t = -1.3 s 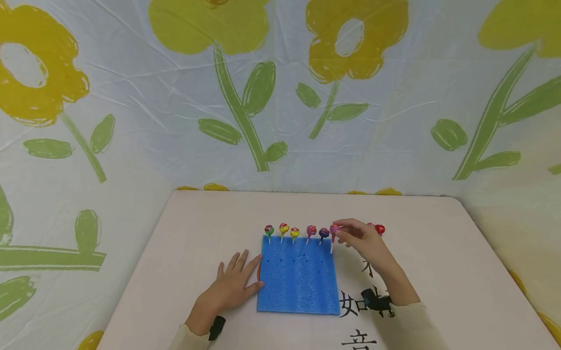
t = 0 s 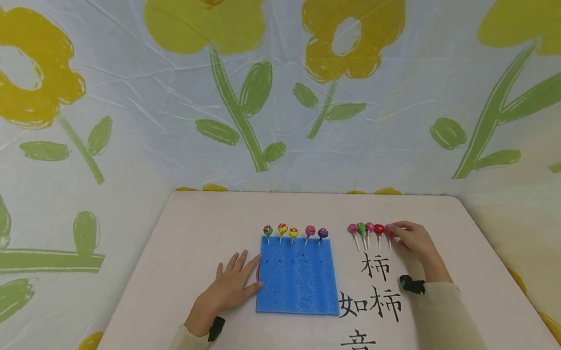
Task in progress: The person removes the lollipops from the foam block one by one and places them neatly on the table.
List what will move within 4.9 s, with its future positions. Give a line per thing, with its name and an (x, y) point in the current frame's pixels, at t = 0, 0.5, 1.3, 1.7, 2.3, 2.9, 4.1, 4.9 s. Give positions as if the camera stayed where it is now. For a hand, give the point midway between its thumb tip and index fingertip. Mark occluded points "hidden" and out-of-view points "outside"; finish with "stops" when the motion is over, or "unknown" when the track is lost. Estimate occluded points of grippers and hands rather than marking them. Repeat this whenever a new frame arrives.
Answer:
purple lollipop: (323, 234) (323, 234) (323, 234) (323, 234) (323, 234) (323, 234) (331, 229) (365, 246)
right hand: (400, 225) (400, 225) (398, 225) (403, 221) (344, 229) (332, 233) (342, 230) (376, 246)

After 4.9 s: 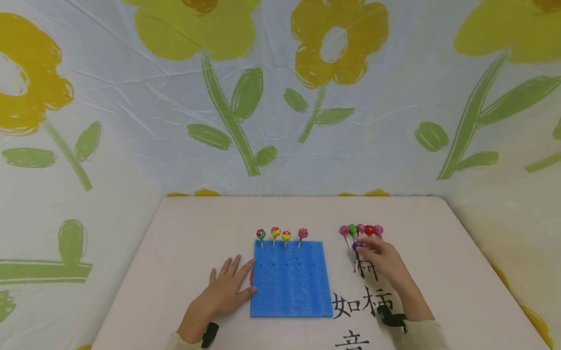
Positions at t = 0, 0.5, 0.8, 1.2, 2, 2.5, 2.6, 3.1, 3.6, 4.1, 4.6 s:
pink lollipop: (302, 234) (302, 234) (302, 234) (302, 234) (302, 234) (303, 233) (303, 234) (303, 232) (320, 227) (350, 232) (364, 238)
right hand: (367, 246) (366, 250) (365, 250) (365, 250) (336, 233) (313, 232) (312, 232) (313, 231) (331, 226) (361, 231) (375, 236)

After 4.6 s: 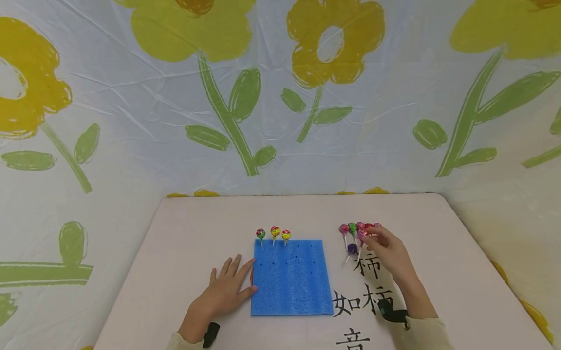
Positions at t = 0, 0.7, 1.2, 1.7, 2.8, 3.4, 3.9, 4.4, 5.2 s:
pink lollipop: (363, 236) (365, 249) (362, 250) stops
yellow lollipop: (286, 235) (286, 235) (286, 235) (286, 235) (286, 235) (286, 234) (286, 235) (290, 229) (352, 229)
right hand: (374, 235) (374, 248) (371, 249) (372, 245) (305, 227) (294, 233) (295, 234) (299, 228) (364, 227)

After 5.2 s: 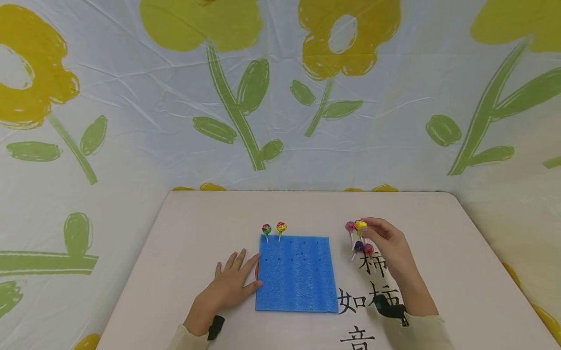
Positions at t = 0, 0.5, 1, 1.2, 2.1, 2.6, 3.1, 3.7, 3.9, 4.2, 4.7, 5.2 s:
yellow lollipop: (360, 227) (383, 239) (380, 248) stops
right hand: (373, 225) (395, 235) (390, 243) (389, 244) (390, 237) (344, 222) (305, 218) (293, 224) (291, 225) (292, 226) (293, 225) (301, 222)

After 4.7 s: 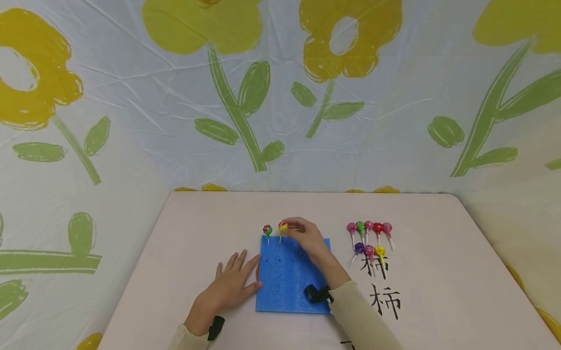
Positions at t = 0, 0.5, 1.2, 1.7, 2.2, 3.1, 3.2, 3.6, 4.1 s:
yellow lollipop: (283, 227) (290, 223) (353, 225) (388, 241) (391, 250) stops
right hand: (293, 226) (301, 223) (364, 223) (400, 237) (402, 246) (400, 248) (400, 248) (401, 242) (357, 222)

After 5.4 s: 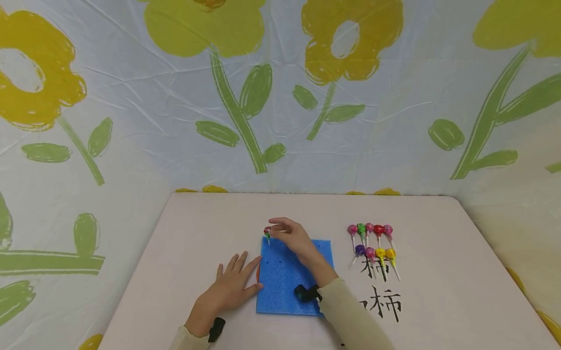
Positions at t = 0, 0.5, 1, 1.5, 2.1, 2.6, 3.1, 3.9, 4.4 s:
green and red lollipop: (267, 232) (268, 232) (269, 230) (277, 225) (299, 224) (332, 223) (378, 233) (402, 253) (400, 255)
right hand: (279, 227) (277, 230) (279, 228) (289, 223) (311, 222) (346, 221) (391, 229) (414, 248) (410, 250)

